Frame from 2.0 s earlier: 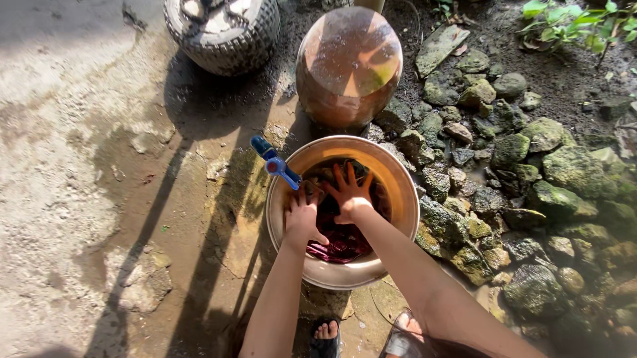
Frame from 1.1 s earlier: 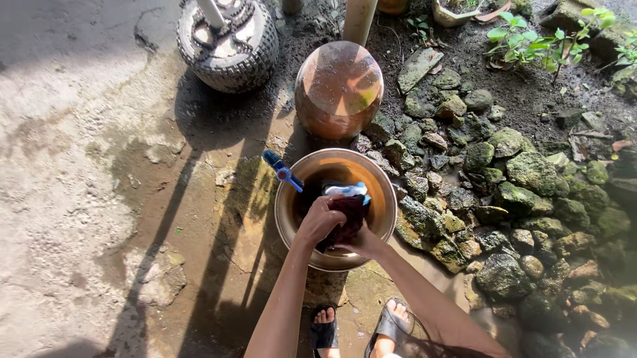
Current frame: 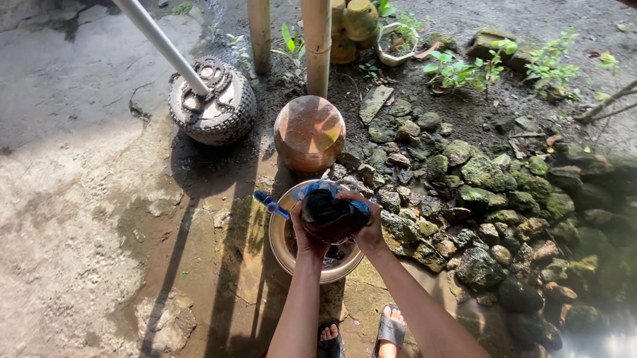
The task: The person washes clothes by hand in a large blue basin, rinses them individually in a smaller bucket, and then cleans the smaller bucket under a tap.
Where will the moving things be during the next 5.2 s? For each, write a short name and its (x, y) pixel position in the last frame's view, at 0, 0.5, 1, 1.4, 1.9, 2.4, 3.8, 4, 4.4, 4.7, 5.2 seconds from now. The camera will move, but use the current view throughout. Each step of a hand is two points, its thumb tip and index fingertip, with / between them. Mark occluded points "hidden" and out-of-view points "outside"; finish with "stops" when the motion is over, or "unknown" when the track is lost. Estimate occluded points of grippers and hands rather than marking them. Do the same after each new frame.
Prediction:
maroon, black and blue clothes bundle: (331, 214) (335, 187) (525, 245) outside outside hidden hidden hidden hidden hidden hidden
navy floral clothes bundle: hidden hidden hidden hidden hidden hidden (307, 216) (305, 216) (295, 247) (290, 239) (308, 229)
left hand: (294, 204)/(317, 194) (315, 175)/(320, 178) (519, 193)/(510, 201) outside outside outside (282, 237)/(282, 228) (278, 233)/(278, 223) (278, 245)/(273, 242) (264, 232)/(298, 237) (286, 234)/(300, 225)
right hand: (336, 217)/(335, 199) (365, 190)/(349, 184) (529, 254)/(521, 234) outside outside outside (291, 245)/(276, 218) (295, 252)/(287, 226) (293, 258)/(295, 250) (287, 243)/(286, 238) (314, 236)/(311, 224)

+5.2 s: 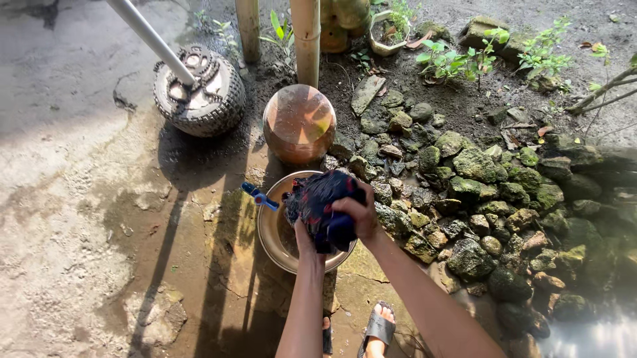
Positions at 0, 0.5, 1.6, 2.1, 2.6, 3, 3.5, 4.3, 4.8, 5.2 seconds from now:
navy floral clothes bundle: (325, 207) (346, 209) hidden outside outside outside outside hidden hidden hidden
left hand: (299, 216)/(312, 206) (331, 211)/(333, 199) unknown
right hand: (336, 213)/(331, 200) (365, 173)/(358, 178) unknown

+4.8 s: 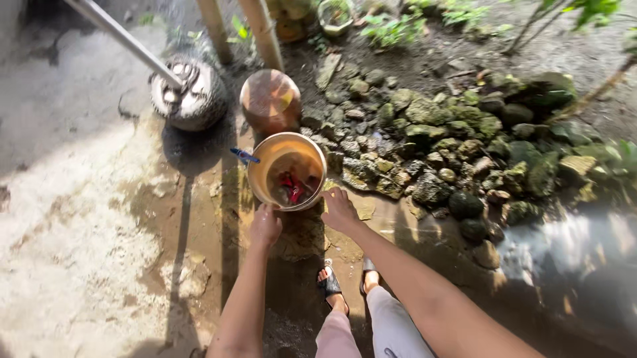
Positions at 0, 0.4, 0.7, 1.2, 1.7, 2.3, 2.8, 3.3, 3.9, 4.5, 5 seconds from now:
light blue and magenta clothes bundle: (293, 186) (293, 186) (293, 186) (287, 202) (296, 212) (288, 196) (308, 170) (288, 156) (356, 145) outside outside
left hand: (276, 217)/(276, 207) (279, 229)/(278, 220) (283, 212)/(281, 205) (279, 188)/(277, 187) (282, 210)/(278, 206) (279, 196)/(288, 198) (296, 167)/(297, 162) (262, 161)/(294, 162) (343, 125)/(345, 126) outside outside
right hand: (327, 217)/(323, 195) (310, 216)/(299, 196) (294, 214)/(286, 194) (293, 200)/(296, 190) (310, 215)/(314, 215) (297, 192)/(296, 190) (311, 154)/(312, 160) (304, 137)/(303, 142) (389, 136)/(378, 138) outside outside

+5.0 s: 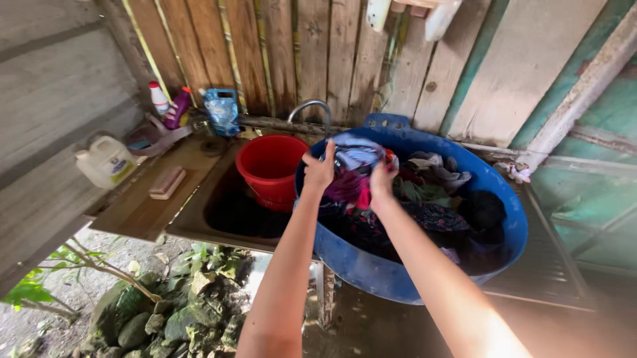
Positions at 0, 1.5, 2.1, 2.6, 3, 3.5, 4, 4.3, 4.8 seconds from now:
light blue and magenta clothes bundle: (355, 169) hidden hidden hidden hidden hidden hidden hidden (360, 192)
small black garment: hidden outside outside outside outside outside outside outside (345, 187)
left hand: (333, 146)/(316, 147) outside outside outside outside outside outside outside (309, 218)/(304, 204)
right hand: (378, 160)/(386, 159) outside outside outside outside outside outside outside (367, 198)/(334, 198)

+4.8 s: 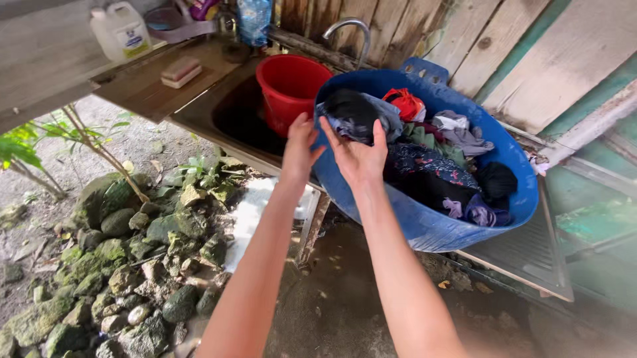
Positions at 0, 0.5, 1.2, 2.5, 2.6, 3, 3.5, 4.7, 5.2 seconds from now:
cream plastic bucket: outside outside outside outside outside outside outside (200, 322) (214, 304)
small black garment: (350, 107) (415, 108) hidden hidden hidden hidden hidden hidden hidden
left hand: (304, 128)/(303, 115) (235, 185)/(235, 177) outside outside outside outside outside (264, 270)/(263, 274) (272, 256)/(271, 263)
right hand: (370, 121)/(336, 113) (251, 185)/(244, 177) outside outside outside outside outside (276, 267)/(269, 275) (280, 255)/(274, 264)

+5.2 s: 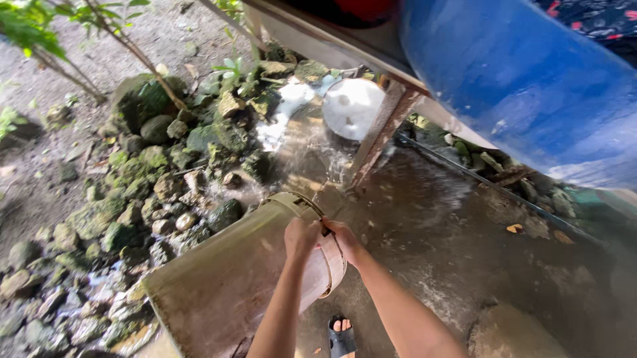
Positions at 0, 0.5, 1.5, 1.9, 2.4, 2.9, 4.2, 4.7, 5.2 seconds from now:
cream plastic bucket: (244, 278) (200, 292) outside outside outside stops
left hand: (316, 222)/(314, 230) (168, 341)/(183, 352) outside outside outside outside outside outside outside
right hand: (324, 218)/(317, 228) (212, 312)/(208, 279) outside outside outside outside outside outside outside

